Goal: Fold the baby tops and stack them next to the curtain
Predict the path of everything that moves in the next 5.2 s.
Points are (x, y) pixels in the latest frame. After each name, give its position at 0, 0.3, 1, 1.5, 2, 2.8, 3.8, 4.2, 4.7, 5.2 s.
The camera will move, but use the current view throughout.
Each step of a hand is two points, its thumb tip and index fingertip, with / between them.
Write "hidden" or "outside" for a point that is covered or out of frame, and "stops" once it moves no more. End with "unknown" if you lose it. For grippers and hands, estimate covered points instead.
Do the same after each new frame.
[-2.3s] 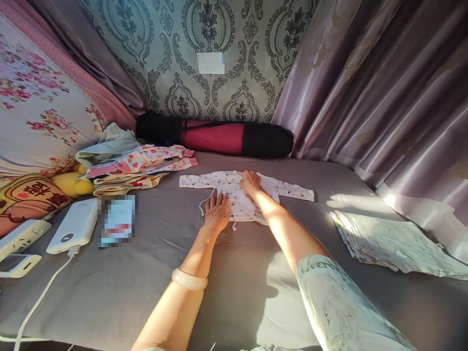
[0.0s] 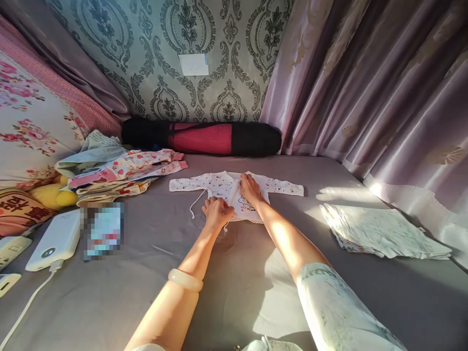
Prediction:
left hand: (228, 208)/(226, 208) (235, 206)/(234, 197) (227, 206)/(225, 198) (211, 214)/(204, 220) (207, 218)/(201, 223) (240, 205)/(238, 196) (237, 204)/(221, 192) (238, 204)/(222, 193) (237, 203)/(220, 192) (239, 204)/(238, 194)
right hand: (243, 182)/(240, 178) (240, 192)/(240, 185) (249, 221)/(245, 214) (270, 213)/(273, 217) (267, 217)/(274, 225) (242, 191)/(243, 183) (223, 189)/(219, 187) (219, 180)/(219, 174) (224, 175)/(222, 169) (282, 179)/(280, 175)

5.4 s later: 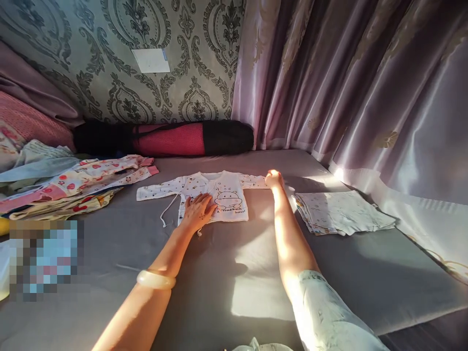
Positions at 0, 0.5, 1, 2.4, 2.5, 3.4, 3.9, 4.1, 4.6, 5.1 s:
left hand: (213, 206)/(214, 199) (225, 190)/(224, 191) (239, 185)/(241, 179) (215, 179)/(213, 174) (204, 182)/(205, 176) unknown
right hand: (269, 177)/(266, 173) (271, 183)/(272, 180) unknown

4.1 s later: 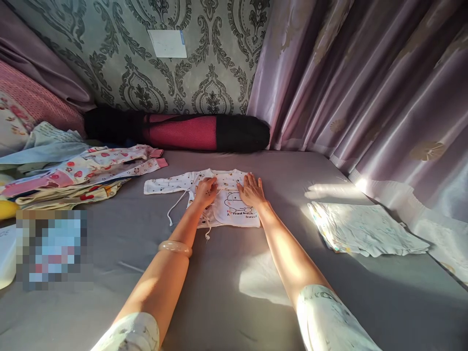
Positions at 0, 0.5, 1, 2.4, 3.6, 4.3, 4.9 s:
left hand: (215, 185)/(217, 180) (212, 187)/(213, 181) (206, 187)/(209, 183) (177, 177)/(180, 174) unknown
right hand: (239, 184)/(244, 176) (235, 179)/(243, 172) (234, 178)/(242, 174) (206, 181)/(209, 178) (176, 202)/(174, 204) (190, 184)/(189, 177) (185, 188)/(189, 176)

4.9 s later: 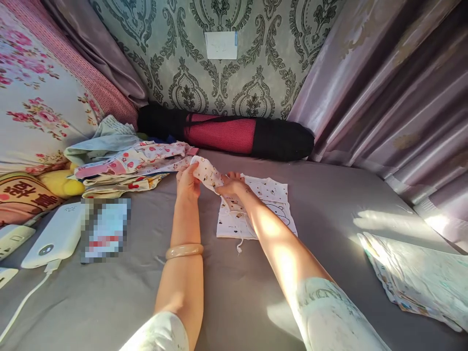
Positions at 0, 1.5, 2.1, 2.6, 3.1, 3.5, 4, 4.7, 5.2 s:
left hand: (200, 162)/(192, 166) (235, 189)/(234, 177) (235, 185)/(237, 175) (245, 189)/(244, 182) (244, 187)/(240, 178) (244, 187)/(238, 180) (242, 187)/(235, 179) (253, 195)/(250, 184) (245, 221)/(245, 205)
right hand: (218, 191)/(221, 179) (262, 185)/(259, 185) (269, 185)/(267, 181) (249, 192)/(247, 182) (254, 188)/(254, 179) (255, 188)/(255, 180) (266, 187)/(272, 182) (261, 196)/(259, 186) (266, 223)/(264, 207)

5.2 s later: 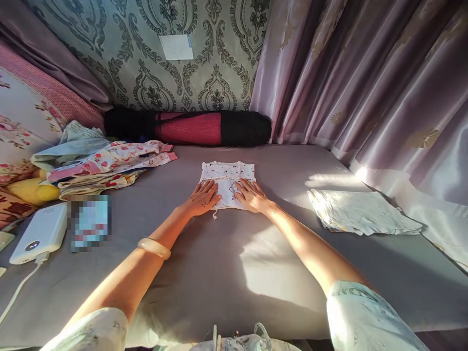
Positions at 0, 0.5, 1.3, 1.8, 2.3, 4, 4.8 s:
left hand: (219, 196)/(220, 185) (218, 201)/(225, 202) (222, 196)/(224, 186) (221, 201)/(221, 192) (213, 209)/(214, 209) (194, 214)/(205, 213) (204, 177)/(208, 173)
right hand: (236, 194)/(236, 184) (238, 193)/(235, 184) (226, 196)/(224, 186) (229, 201)/(226, 188) (240, 207)/(240, 210) (265, 214)/(249, 214) (253, 178)/(243, 173)

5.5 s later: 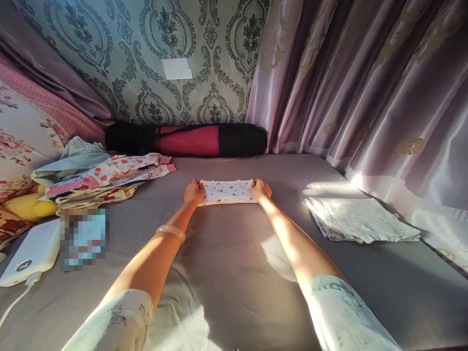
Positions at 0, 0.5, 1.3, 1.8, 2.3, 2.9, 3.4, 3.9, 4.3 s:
left hand: (201, 184)/(201, 184) (222, 191)/(223, 184) (214, 190)/(210, 183) (212, 191)/(209, 184) (218, 192)/(215, 185) (223, 190)/(221, 183) stops
right hand: (255, 183)/(254, 184) (226, 191)/(223, 183) (233, 190)/(235, 182) (241, 190)/(244, 182) (235, 189)/(239, 182) (230, 189)/(231, 182) (229, 191)/(230, 184) (226, 193)/(224, 185) (225, 192)/(223, 184)

